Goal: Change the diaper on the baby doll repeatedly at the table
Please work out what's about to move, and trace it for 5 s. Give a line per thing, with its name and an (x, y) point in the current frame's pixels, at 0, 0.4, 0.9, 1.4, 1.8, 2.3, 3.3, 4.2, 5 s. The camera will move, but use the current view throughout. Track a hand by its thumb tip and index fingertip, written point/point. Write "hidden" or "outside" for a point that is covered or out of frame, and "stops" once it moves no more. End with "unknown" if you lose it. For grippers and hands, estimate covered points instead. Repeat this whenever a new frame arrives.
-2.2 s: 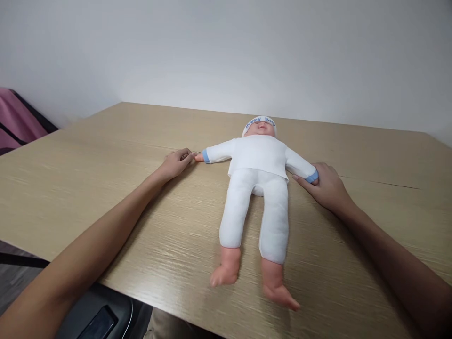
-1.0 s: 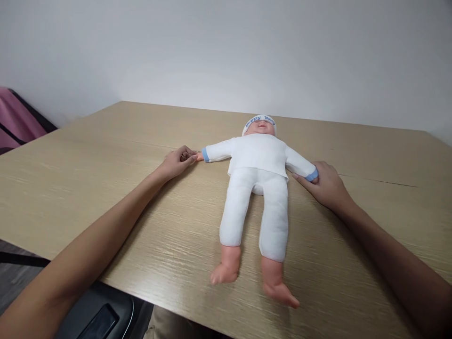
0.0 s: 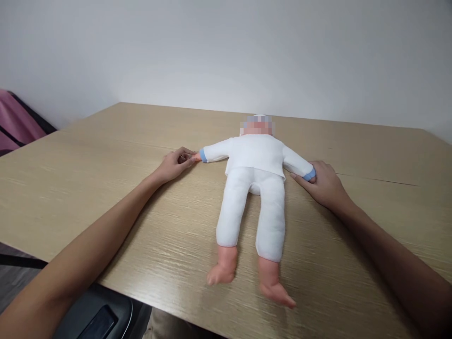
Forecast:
right hand: (292, 173)/(301, 173) (293, 173)/(303, 173) (293, 173)/(304, 174) (293, 173)/(303, 173) (293, 173)/(300, 173) (293, 173)/(301, 173) (292, 173)/(300, 172) (294, 173)/(300, 171) (299, 178)/(308, 165)

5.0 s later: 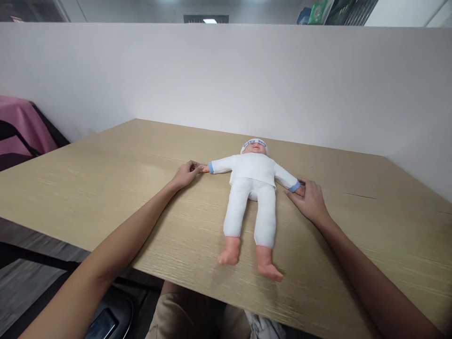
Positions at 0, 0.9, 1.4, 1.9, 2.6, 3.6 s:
white disposable diaper: (264, 327) (264, 327) (256, 328) outside outside outside
left hand: (201, 166)/(200, 166) (180, 299)/(181, 278) (250, 338)/(240, 330) outside outside outside
right hand: (287, 189)/(294, 180) outside outside/(279, 331) unknown

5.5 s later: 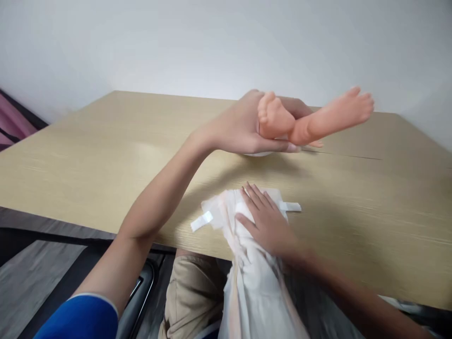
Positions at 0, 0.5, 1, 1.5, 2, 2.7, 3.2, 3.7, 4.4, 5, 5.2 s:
baby doll in white outfit: (279, 132) (276, 124) (260, 147) (258, 157) (254, 155) stops
white disposable diaper: (251, 252) (249, 222) (247, 192) (249, 197) (249, 197) (250, 186) (254, 150) (255, 160) (250, 172) stops
left hand: (299, 151)/(313, 135) (298, 141)/(303, 126) (282, 170)/(299, 150) (246, 193)/(253, 180) (211, 199)/(228, 202) (231, 194)/(229, 191) (240, 126)/(237, 127) (243, 136)/(240, 139) (286, 164)/(280, 154) (282, 168)/(279, 152) (279, 167)/(281, 148)

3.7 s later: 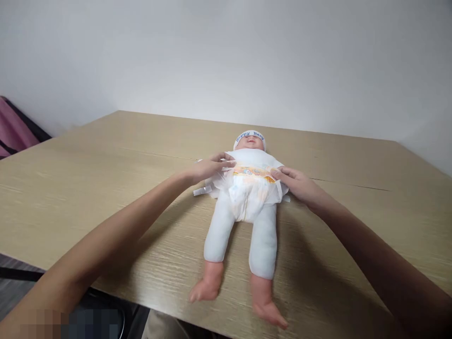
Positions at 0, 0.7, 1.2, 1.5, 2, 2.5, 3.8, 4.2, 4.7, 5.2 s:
white disposable diaper: (248, 190) (243, 202) (244, 202) (243, 202) (243, 200) (241, 193) stops
left hand: (236, 163)/(233, 165) (282, 196)/(275, 184) (278, 200)/(275, 181) (275, 198)/(276, 177) (271, 194)/(274, 163) (209, 177)/(211, 173) (224, 164)/(224, 166) (201, 171)/(202, 167) (185, 168)/(185, 168) (186, 171)/(185, 167)
right hand: (269, 170)/(270, 178) (282, 194)/(290, 199) (291, 190)/(298, 202) (267, 173)/(279, 185) (266, 198)/(257, 176) (268, 195)/(257, 175) (232, 167)/(227, 158) (239, 166)/(229, 156) (252, 163)/(234, 155) (236, 164)/(233, 161)

